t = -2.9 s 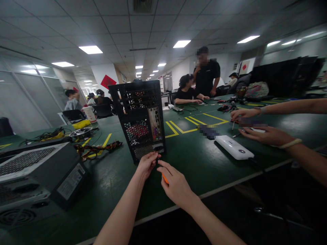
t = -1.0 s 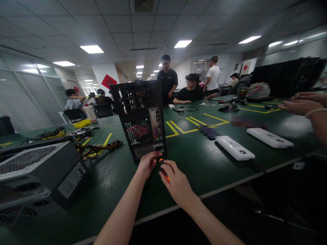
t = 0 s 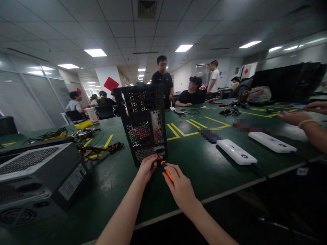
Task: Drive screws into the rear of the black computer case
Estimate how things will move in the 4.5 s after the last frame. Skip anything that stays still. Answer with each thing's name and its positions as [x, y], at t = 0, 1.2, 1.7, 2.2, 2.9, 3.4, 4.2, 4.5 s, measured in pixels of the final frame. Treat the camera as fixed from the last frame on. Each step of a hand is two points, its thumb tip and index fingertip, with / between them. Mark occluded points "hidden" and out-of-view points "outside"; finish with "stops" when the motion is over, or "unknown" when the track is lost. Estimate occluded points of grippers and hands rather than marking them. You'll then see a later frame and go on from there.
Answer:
right hand: [167, 175]/[164, 168] [166, 174]/[164, 169] [167, 176]/[163, 169] [166, 177]/[162, 169] [166, 176]/[162, 169] [166, 176]/[162, 169] [168, 175]/[162, 170] [165, 181]/[159, 184]

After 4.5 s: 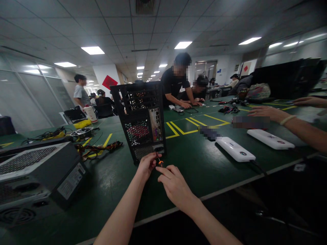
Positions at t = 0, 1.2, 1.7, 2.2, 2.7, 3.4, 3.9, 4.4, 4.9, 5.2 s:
orange and black screwdriver: [161, 165] [166, 171] [164, 170] [164, 168] [160, 167] [164, 165] [161, 169] stops
right hand: [164, 179]/[158, 182] [170, 197]/[166, 183] unknown

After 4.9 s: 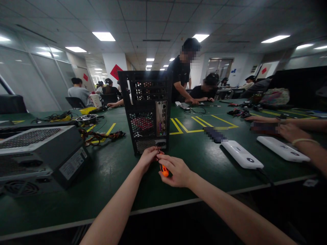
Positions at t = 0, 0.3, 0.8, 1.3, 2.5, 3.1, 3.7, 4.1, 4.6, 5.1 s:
right hand: [161, 174]/[158, 163] [160, 172]/[160, 164] [160, 178]/[158, 163] [161, 179]/[156, 164] [161, 181]/[158, 166] [164, 171]/[163, 163] [164, 170]/[162, 164] [163, 170]/[163, 163] [165, 168]/[162, 165] [163, 165]/[165, 160]

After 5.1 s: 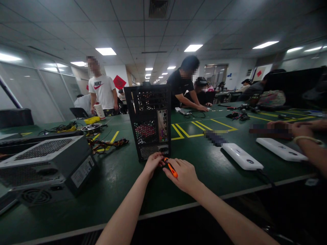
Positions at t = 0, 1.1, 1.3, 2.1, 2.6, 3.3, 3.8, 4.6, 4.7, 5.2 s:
right hand: [167, 169]/[168, 164] [172, 169]/[170, 165] [171, 171]/[169, 165] [173, 169]/[170, 166] [173, 170]/[172, 166] [167, 165]/[166, 167] [168, 165]/[166, 166] [167, 168]/[161, 166] [166, 169]/[161, 167] [167, 171]/[164, 164]

